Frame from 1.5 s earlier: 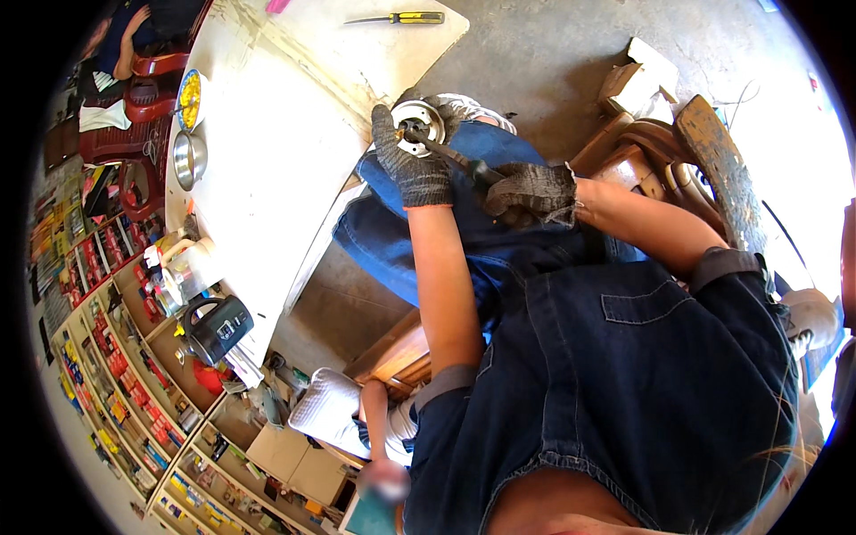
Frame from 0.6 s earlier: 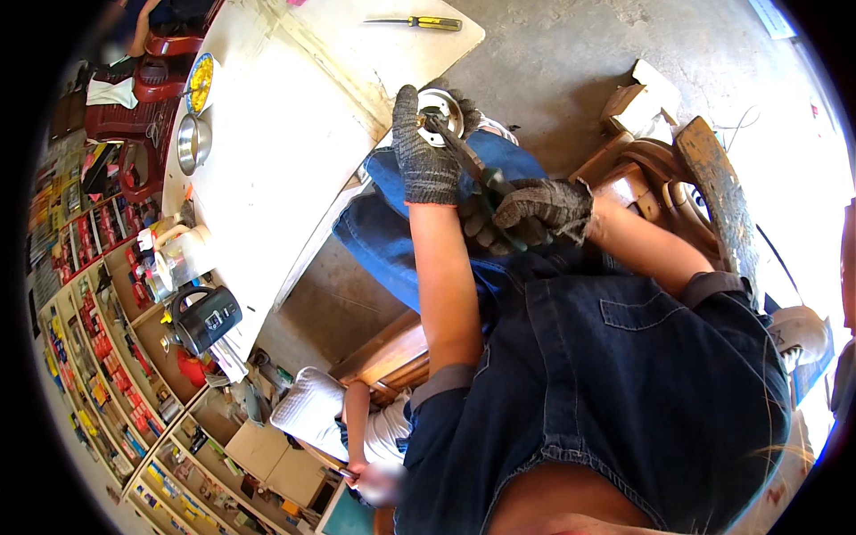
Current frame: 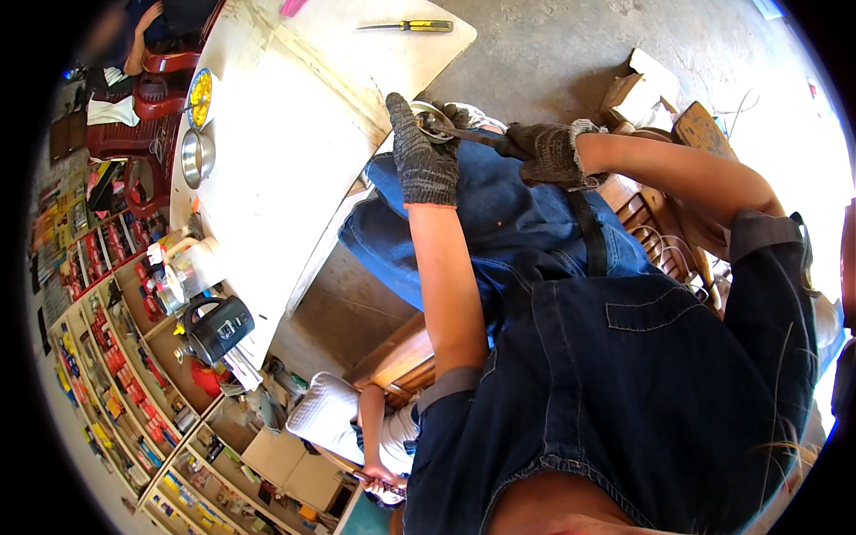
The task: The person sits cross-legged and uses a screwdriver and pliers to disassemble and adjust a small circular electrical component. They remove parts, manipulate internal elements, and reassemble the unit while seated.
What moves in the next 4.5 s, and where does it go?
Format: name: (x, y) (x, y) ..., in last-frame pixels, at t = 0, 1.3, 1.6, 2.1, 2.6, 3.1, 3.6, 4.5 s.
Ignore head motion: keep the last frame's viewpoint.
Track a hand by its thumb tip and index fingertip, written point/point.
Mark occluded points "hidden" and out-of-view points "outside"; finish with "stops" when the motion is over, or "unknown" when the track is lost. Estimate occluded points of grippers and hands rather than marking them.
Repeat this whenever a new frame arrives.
round silver metal electrical component: (431, 122) (398, 127) (404, 114) (407, 124) (421, 137) (427, 136) (427, 130) (417, 131)
green-handled long-nose pliers: (498, 143) (469, 142) (478, 133) (481, 134) (478, 171) (482, 191) (488, 185) (481, 147)
left hand: (386, 101)/(424, 100) (425, 102)/(441, 128) (381, 121)/(417, 93) (362, 120)/(394, 101) (378, 122)/(421, 107) (380, 122)/(421, 101) (384, 114)/(420, 104) (383, 119)/(408, 112)
right hand: (527, 177)/(507, 151) (496, 155)/(494, 126) (502, 152)/(500, 122) (509, 136)/(507, 112) (497, 208)/(494, 205) (504, 220)/(483, 229) (513, 204)/(502, 221) (511, 170)/(501, 144)

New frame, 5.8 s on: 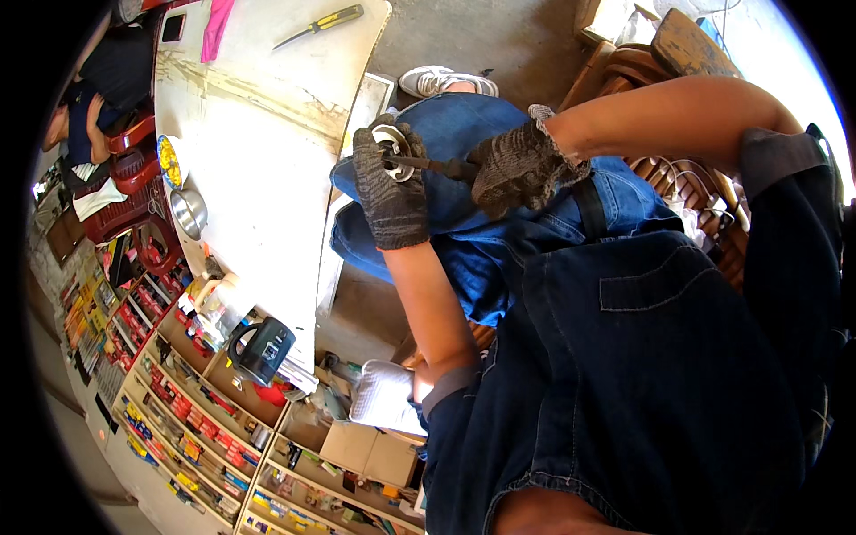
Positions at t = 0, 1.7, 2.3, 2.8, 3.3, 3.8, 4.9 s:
round silver metal electrical component: (392, 152) (365, 151) (340, 179) (340, 224) (331, 236) (338, 222) (346, 243)
green-handled long-nose pliers: (459, 170) (443, 193) (445, 182) (411, 217) (441, 249) (424, 256) (429, 269)
left hand: (358, 132)/(382, 122) (317, 173)/(331, 128) (295, 220)/(310, 154) (307, 261)/(302, 205) (304, 276)/(296, 227) (307, 257)/(306, 203) (305, 284)/(296, 210)
right hand: (514, 201)/(485, 206) (477, 229)/(462, 236) (484, 228)/(455, 204) (448, 260)/(416, 237) (479, 287)/(453, 259) (481, 292)/(466, 280) (472, 307)/(454, 301)

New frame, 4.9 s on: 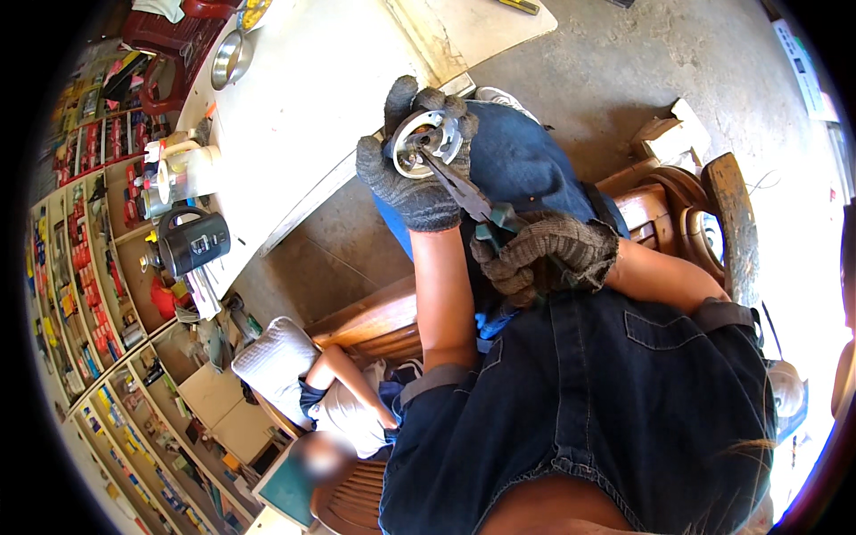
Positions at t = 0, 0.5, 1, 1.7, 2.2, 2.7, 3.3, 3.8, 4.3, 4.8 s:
round silver metal electrical component: (427, 143) (455, 123) (452, 113) (466, 97) (469, 103) (476, 102) (478, 93) (475, 94) (466, 92) (483, 81)
green-handled long-nose pliers: (486, 213) (531, 160) (530, 176) (522, 171) (538, 166) (534, 165) (540, 160) (531, 163) (529, 170) (570, 145)
left hand: (354, 153)/(407, 86) (414, 105)/(444, 82) (398, 78)/(457, 75) (409, 81)/(463, 59) (434, 79)/(464, 78) (454, 75)/(476, 80) (442, 67)/(472, 70) (438, 68)/(470, 67) (414, 78)/(459, 58) (435, 75)/(479, 59)
right hand: (510, 265)/(484, 258) (547, 194)/(544, 160) (538, 213)/(542, 217) (556, 203)/(513, 207) (553, 213)/(533, 196) (550, 207)/(535, 196) (560, 211)/(541, 194) (544, 202)/(528, 193) (574, 193)/(545, 201) (581, 191)/(541, 169)

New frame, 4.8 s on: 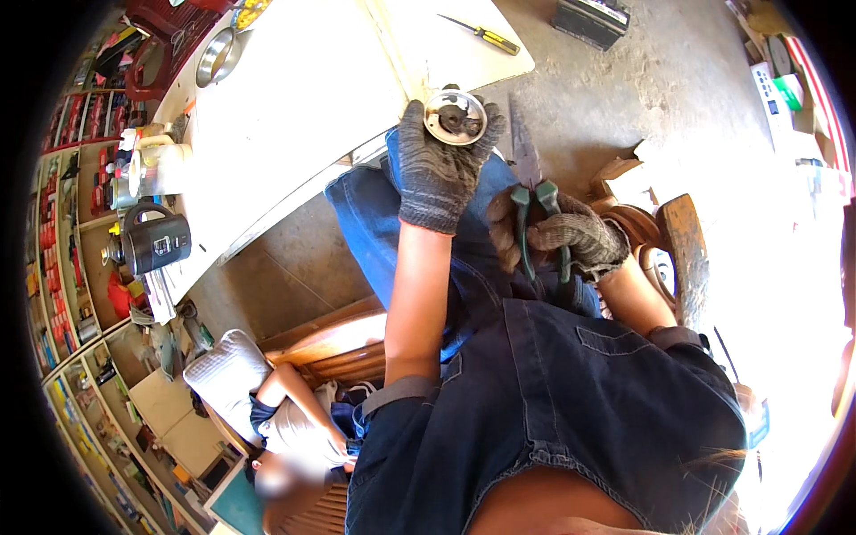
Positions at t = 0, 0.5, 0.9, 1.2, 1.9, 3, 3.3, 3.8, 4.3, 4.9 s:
round silver metal electrical component: (455, 116) (454, 121) (446, 120) (449, 119) (441, 128) (435, 129) stops
green-handled long-nose pliers: (531, 185) (514, 172) (521, 183) (528, 178) (497, 179) (494, 173) (493, 180) (499, 174) (496, 172) (485, 185)
left hand: (411, 107)/(454, 95) (426, 113)/(446, 96) (418, 109)/(440, 101) (420, 109)/(441, 102) (415, 114)/(436, 108) (431, 119)/(422, 101) (419, 105)/(428, 96) (399, 100)/(428, 92) (423, 104)/(421, 95) (467, 127)/(446, 106)
right hand: (538, 228)/(501, 206) (516, 203)/(509, 181) (520, 216)/(507, 204) (530, 205)/(521, 205) (517, 248)/(511, 232) (509, 208)/(512, 183) (499, 216)/(497, 200) (499, 210)/(502, 207) (501, 211)/(505, 186) (490, 214)/(494, 201)

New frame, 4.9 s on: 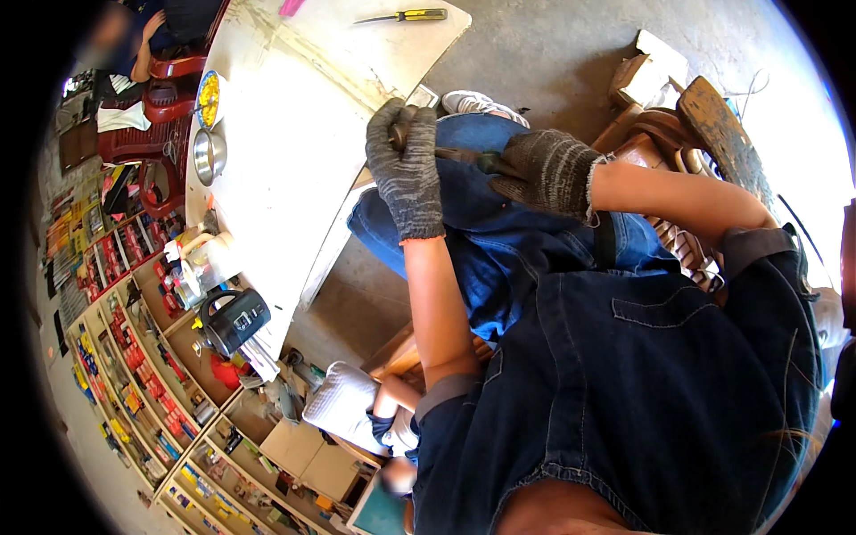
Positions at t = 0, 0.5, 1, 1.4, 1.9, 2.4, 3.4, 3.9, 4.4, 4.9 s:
round silver metal electrical component: (403, 131) (402, 128) (396, 125) (405, 120) (409, 126) (405, 121) (421, 120) (425, 114) (414, 131) (424, 140)
green-handled long-nose pliers: (481, 159) (484, 160) (478, 177) (482, 159) (481, 155) (475, 178) (537, 93) (543, 135) (527, 129) (500, 96)
left hand: (434, 115)/(405, 105) (372, 121)/(400, 107) (334, 144)/(387, 103) (351, 126)/(401, 96) (382, 114)/(403, 102) (338, 124)/(391, 91) (376, 131)/(404, 97) (384, 125)/(409, 83) (365, 133)/(412, 108) (377, 142)/(419, 123)
right hand: (497, 187)/(500, 170) (500, 194)/(501, 177) (503, 171)/(494, 203) (497, 193)/(502, 200) (498, 189)/(508, 171) (499, 188)/(480, 210) (543, 104)/(525, 119) (550, 171)/(539, 163) (554, 173)/(537, 143) (525, 94)/(509, 67)

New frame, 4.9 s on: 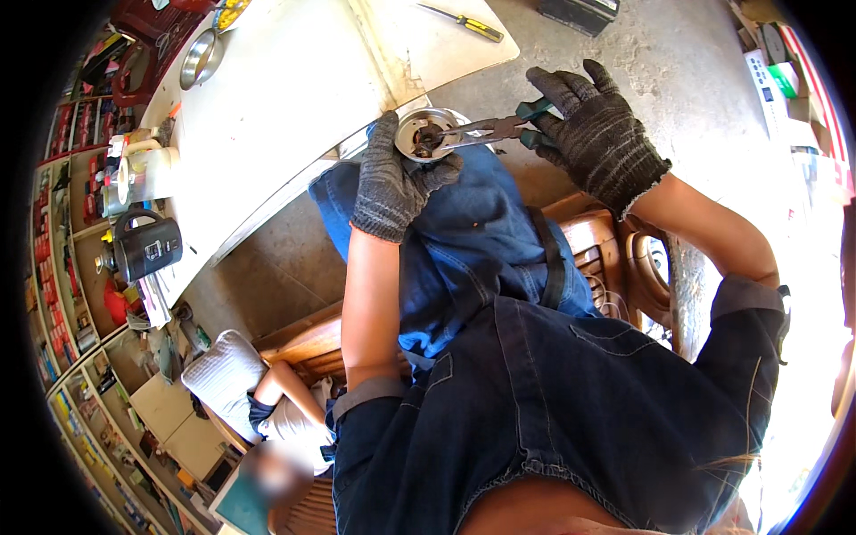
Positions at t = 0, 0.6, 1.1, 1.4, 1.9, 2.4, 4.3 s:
green-handled long-nose pliers: (519, 127) (511, 142) (492, 178) (491, 190) (488, 189) (502, 181) (494, 187)
left hand: (386, 116)/(429, 119) (404, 119)/(443, 126) (386, 126)/(431, 119) (374, 125)/(425, 112) (381, 118)/(410, 108) (406, 107)/(442, 126) (381, 105)/(429, 110)
right hand: (541, 135)/(539, 107) (526, 160)/(545, 146) (505, 212)/(518, 202) (502, 210)/(495, 228) (504, 213)/(494, 229) (503, 213)/(503, 187) (496, 229)/(499, 200)

